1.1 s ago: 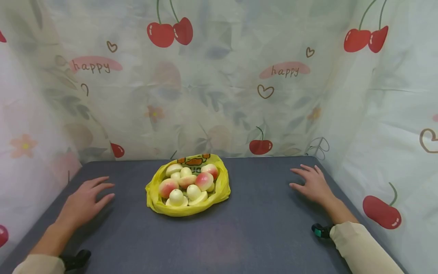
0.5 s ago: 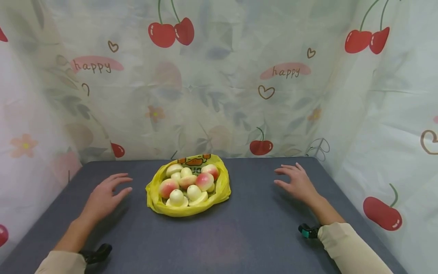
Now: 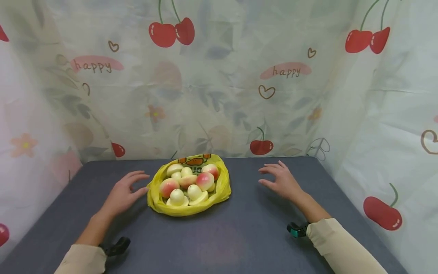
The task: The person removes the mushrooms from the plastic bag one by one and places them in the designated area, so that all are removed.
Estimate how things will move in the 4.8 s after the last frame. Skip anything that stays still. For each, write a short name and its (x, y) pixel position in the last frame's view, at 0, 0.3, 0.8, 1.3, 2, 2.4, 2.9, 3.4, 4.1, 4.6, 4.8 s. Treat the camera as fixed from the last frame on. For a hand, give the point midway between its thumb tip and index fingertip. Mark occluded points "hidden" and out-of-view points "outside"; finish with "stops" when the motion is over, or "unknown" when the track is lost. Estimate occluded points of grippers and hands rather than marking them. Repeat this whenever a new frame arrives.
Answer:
red-capped cream mushroom: (205, 182) (205, 182) (205, 182) (205, 182) (204, 183) (204, 183) (209, 175) (222, 170) (234, 164) (239, 163) (240, 163)
left hand: (152, 181) (156, 176) (160, 178) (161, 179) (162, 180) (163, 180) (162, 181) stops
right hand: (258, 175) (249, 177) (232, 176) (216, 172) (202, 180) (202, 180) (208, 174) (220, 170) (232, 162) (237, 160) (239, 158)

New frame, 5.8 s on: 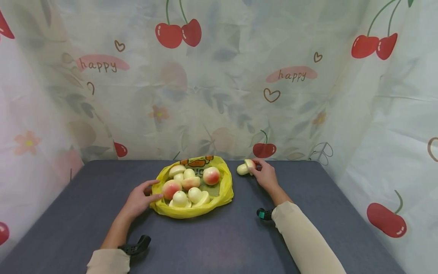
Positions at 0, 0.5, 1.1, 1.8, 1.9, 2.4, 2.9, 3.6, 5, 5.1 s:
red-capped cream mushroom: (211, 176) (211, 176) (211, 176) (211, 176) (211, 176) (211, 176) (212, 175) (212, 177) (240, 172) (243, 173)
right hand: (250, 163) (251, 163) (245, 162) (222, 164) (220, 164) (210, 164) (207, 169) (209, 170) (238, 170) (242, 170)

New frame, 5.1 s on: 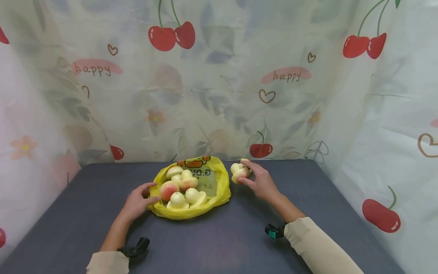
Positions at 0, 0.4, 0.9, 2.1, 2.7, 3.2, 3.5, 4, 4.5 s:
red-capped cream mushroom: (240, 173) (255, 179) (268, 173) (262, 169) stops
right hand: (239, 170) (254, 174) (267, 167) (261, 164) (258, 161) (242, 160) (226, 165) (206, 176) (193, 189)

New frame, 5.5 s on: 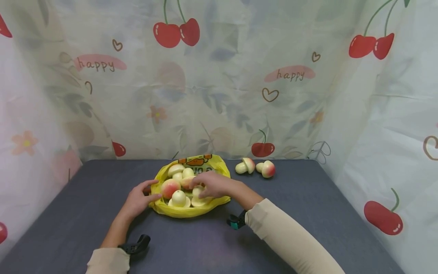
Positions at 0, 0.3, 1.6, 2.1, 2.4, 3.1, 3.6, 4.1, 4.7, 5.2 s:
red-capped cream mushroom: (200, 196) (202, 195) (255, 166) (275, 155) (279, 154) (285, 167) stops
right hand: (196, 191) (201, 189) (260, 164) (278, 155) (282, 155) (288, 165) (287, 169) (288, 169) (278, 161) (259, 161)

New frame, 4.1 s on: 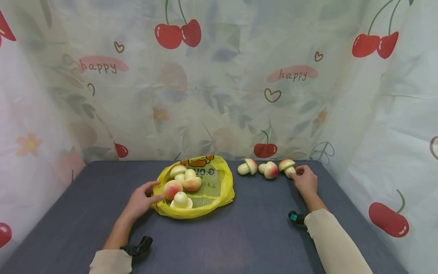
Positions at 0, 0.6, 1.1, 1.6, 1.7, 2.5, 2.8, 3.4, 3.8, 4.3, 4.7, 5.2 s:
red-capped cream mushroom: (181, 201) (181, 201) (181, 201) (181, 201) (181, 201) (181, 201) (181, 201) (180, 201) (183, 198) (199, 187) (220, 173) (243, 163)
right hand: (291, 170) (280, 161) (261, 162) (238, 167) (235, 168) (197, 191) (188, 192) (179, 199) (182, 194) (200, 179) (221, 165) (244, 156)

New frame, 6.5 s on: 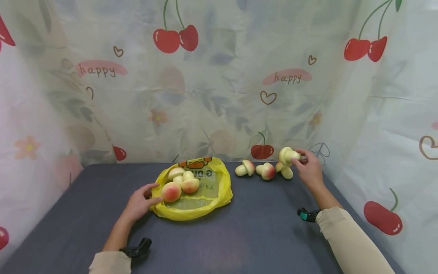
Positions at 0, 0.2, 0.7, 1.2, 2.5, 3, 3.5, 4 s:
red-capped cream mushroom: (289, 157) (293, 158) (300, 162) (303, 169) stops
right hand: (290, 154) (294, 156) (302, 162) (305, 168) (305, 174) (299, 169) (282, 164) (261, 162)

